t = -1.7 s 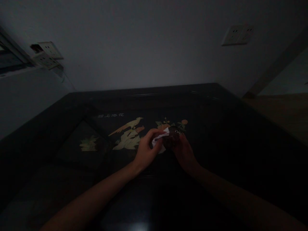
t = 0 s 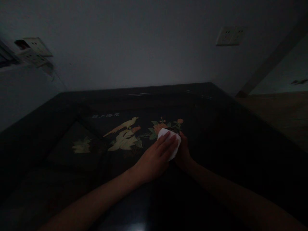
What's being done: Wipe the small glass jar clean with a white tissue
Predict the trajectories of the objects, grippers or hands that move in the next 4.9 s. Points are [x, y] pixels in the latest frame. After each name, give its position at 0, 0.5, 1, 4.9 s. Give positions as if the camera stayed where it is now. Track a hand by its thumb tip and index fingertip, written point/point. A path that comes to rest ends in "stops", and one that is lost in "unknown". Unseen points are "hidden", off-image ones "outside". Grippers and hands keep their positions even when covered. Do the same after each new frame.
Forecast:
white tissue: [170, 142] [163, 142] [168, 143] [166, 140]
left hand: [166, 158]/[178, 145] [162, 152]/[169, 140] [168, 156]/[176, 142] [159, 158]/[174, 139]

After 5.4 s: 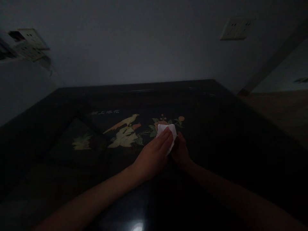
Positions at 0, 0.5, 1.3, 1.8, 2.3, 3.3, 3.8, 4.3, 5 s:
small glass jar: hidden hidden [173, 134] [171, 133] [172, 134] [174, 135] [175, 135] [174, 135] [175, 140]
white tissue: [167, 137] [169, 142] [173, 147] [172, 145] [172, 150] [175, 149] [163, 144] [166, 148] [164, 135]
left hand: [160, 155]/[175, 137] [161, 158]/[176, 140] [166, 160]/[178, 146] [169, 159]/[179, 144] [167, 164]/[178, 148] [171, 162]/[181, 147] [162, 157]/[170, 141] [163, 162]/[172, 146] [161, 148]/[171, 135]

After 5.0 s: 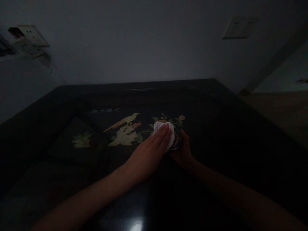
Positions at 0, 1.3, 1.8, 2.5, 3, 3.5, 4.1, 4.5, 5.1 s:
small glass jar: [175, 139] [175, 136] [173, 135] [170, 133] [174, 138] [172, 133] [174, 138] [171, 134] [173, 136]
white tissue: [164, 134] [162, 139] [169, 142] [168, 148] [163, 136] [167, 147] [162, 136] [164, 146] [160, 139]
left hand: [160, 146]/[171, 134] [159, 152]/[169, 138] [166, 157]/[176, 140] [163, 162]/[176, 146] [162, 149]/[170, 133] [164, 160]/[175, 144] [162, 149]/[169, 134] [162, 160]/[171, 144] [160, 151]/[168, 137]

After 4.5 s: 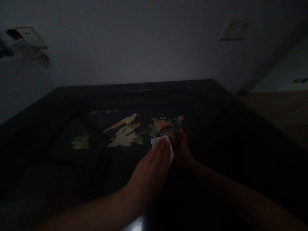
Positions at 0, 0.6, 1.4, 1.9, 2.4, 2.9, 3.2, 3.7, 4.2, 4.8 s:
white tissue: [163, 148] [160, 141] [167, 146] [163, 147] [164, 139] [162, 145] [167, 145] [163, 138] [166, 146] [170, 144]
left hand: [162, 162]/[170, 146] [159, 154]/[168, 139] [166, 160]/[175, 144] [162, 160]/[170, 144] [164, 152]/[172, 135] [161, 159]/[170, 143] [165, 159]/[175, 142] [164, 152]/[171, 136] [165, 160]/[173, 143] [168, 158]/[178, 142]

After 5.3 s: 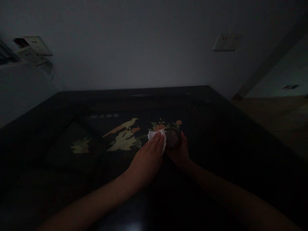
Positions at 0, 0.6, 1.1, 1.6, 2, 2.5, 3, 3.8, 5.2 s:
small glass jar: [172, 138] [189, 117] [183, 125] [181, 127] stops
white tissue: [157, 140] [168, 142] [172, 155] [173, 156] [173, 156] [175, 159] [186, 165] [195, 155] [192, 154]
left hand: [157, 153]/[164, 138] [161, 152]/[169, 143] [168, 146]/[170, 145] [169, 148]/[171, 146] [169, 149]/[171, 146] [169, 149]/[171, 150] [175, 155]/[170, 142] [187, 160]/[188, 146] [158, 171]/[153, 190]
right hand: [180, 131]/[168, 132] [191, 114]/[193, 108] [177, 129]/[179, 117] [175, 131]/[177, 119] [174, 131]/[178, 119] [182, 124]/[184, 115] [191, 160]/[186, 149] [200, 151]/[195, 139] [170, 171]/[171, 187]

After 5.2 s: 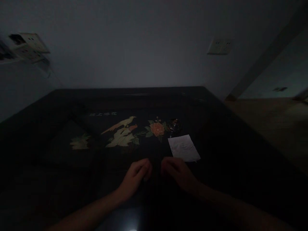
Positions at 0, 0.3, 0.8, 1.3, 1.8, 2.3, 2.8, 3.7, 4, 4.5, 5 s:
left hand: [152, 161]/[148, 178] [151, 166]/[149, 180] [153, 167]/[151, 178] [155, 168]/[153, 178] stops
right hand: [162, 161]/[164, 174] [150, 165]/[154, 179] [153, 163]/[156, 179] [152, 163]/[154, 178] stops

